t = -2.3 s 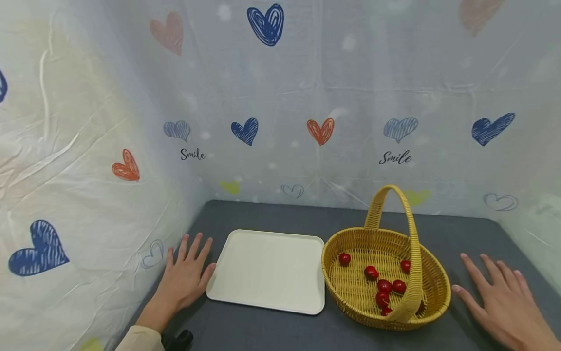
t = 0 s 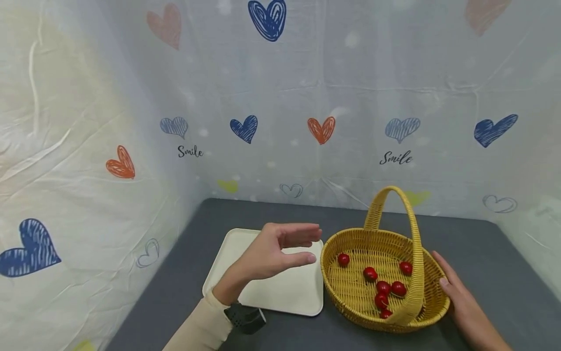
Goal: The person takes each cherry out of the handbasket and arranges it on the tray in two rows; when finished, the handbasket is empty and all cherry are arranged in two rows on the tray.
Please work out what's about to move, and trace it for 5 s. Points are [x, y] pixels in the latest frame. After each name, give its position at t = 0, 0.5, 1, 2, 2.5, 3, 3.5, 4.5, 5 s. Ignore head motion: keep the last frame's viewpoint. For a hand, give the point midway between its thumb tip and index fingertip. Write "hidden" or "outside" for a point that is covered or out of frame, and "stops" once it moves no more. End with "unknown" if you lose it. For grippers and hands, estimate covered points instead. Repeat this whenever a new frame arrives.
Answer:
red cherry: [381, 301] [381, 301] [381, 301] [378, 301] [378, 294] [386, 285] [371, 263] [266, 239] [288, 241]
left hand: [315, 244] [364, 268] [390, 285] [381, 305] [383, 300] [390, 281] [373, 267] [268, 241] [289, 241]

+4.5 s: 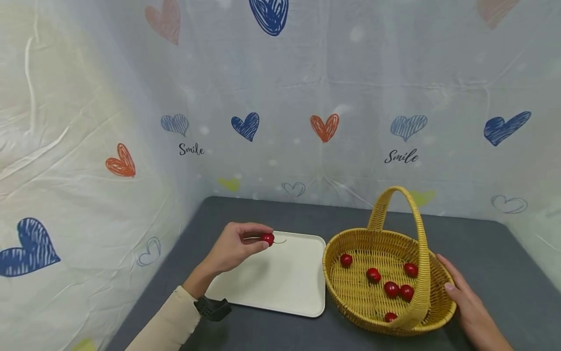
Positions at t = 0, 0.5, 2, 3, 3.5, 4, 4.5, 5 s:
red cherry: [267, 239] [290, 241] [317, 246] stops
red cherry: [391, 317] [391, 317] [391, 317] [391, 317] [391, 317] [394, 309] [387, 292] [383, 289]
left hand: [269, 241] [291, 241] [312, 242] [365, 282] [392, 317] [397, 314] [397, 305] [394, 300]

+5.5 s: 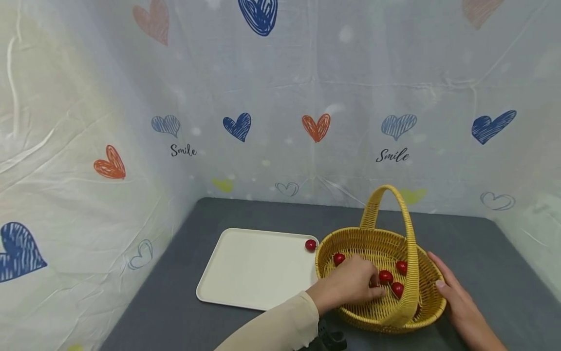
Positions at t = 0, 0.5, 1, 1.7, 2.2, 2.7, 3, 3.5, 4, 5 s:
red cherry: [373, 284] [380, 294] [385, 284] [349, 267] [274, 255] [248, 236] [265, 236] [280, 237] [286, 240] [285, 241]
left hand: [379, 294] [381, 297] [390, 288] [352, 268] [276, 257] [248, 239] [265, 237] [282, 238] [288, 242] [321, 249]

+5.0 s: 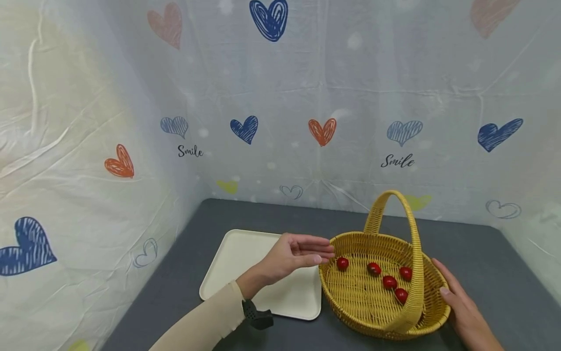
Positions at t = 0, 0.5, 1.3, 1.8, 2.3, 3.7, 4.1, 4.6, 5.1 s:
red cherry with a dark patch: hidden hidden hidden hidden hidden [355, 259] [292, 250] [244, 240] [248, 236]
left hand: [325, 251] [394, 287] [414, 312] [412, 323] [406, 317] [359, 261] [294, 251] [245, 241] [247, 236]

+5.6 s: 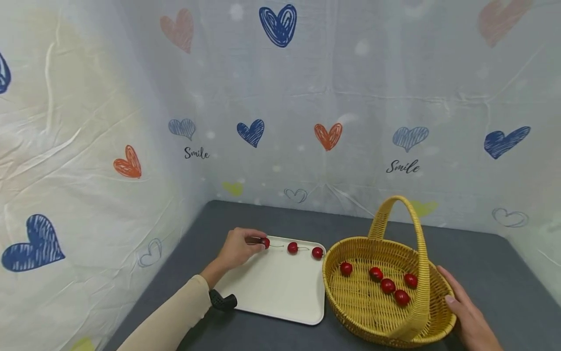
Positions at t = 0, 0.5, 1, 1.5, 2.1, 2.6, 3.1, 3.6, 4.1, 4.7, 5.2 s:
left hand: [264, 243] [269, 243] [260, 237] [285, 239] [345, 255] [398, 280] [405, 304] [395, 291] [383, 290] [385, 298] [399, 287]

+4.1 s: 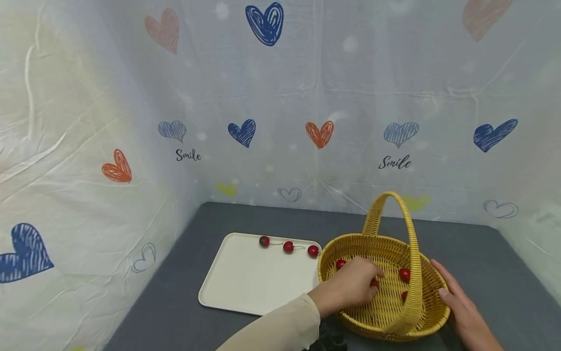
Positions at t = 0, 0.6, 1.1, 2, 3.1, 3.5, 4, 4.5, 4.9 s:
red cherry: [374, 283] [377, 289] [389, 281] [315, 269] [230, 245] [235, 241] [240, 241] [240, 241] hidden
left hand: [378, 286] [380, 293] [394, 283] [316, 271] [229, 247] [235, 242] [240, 242] [234, 235] [262, 232]

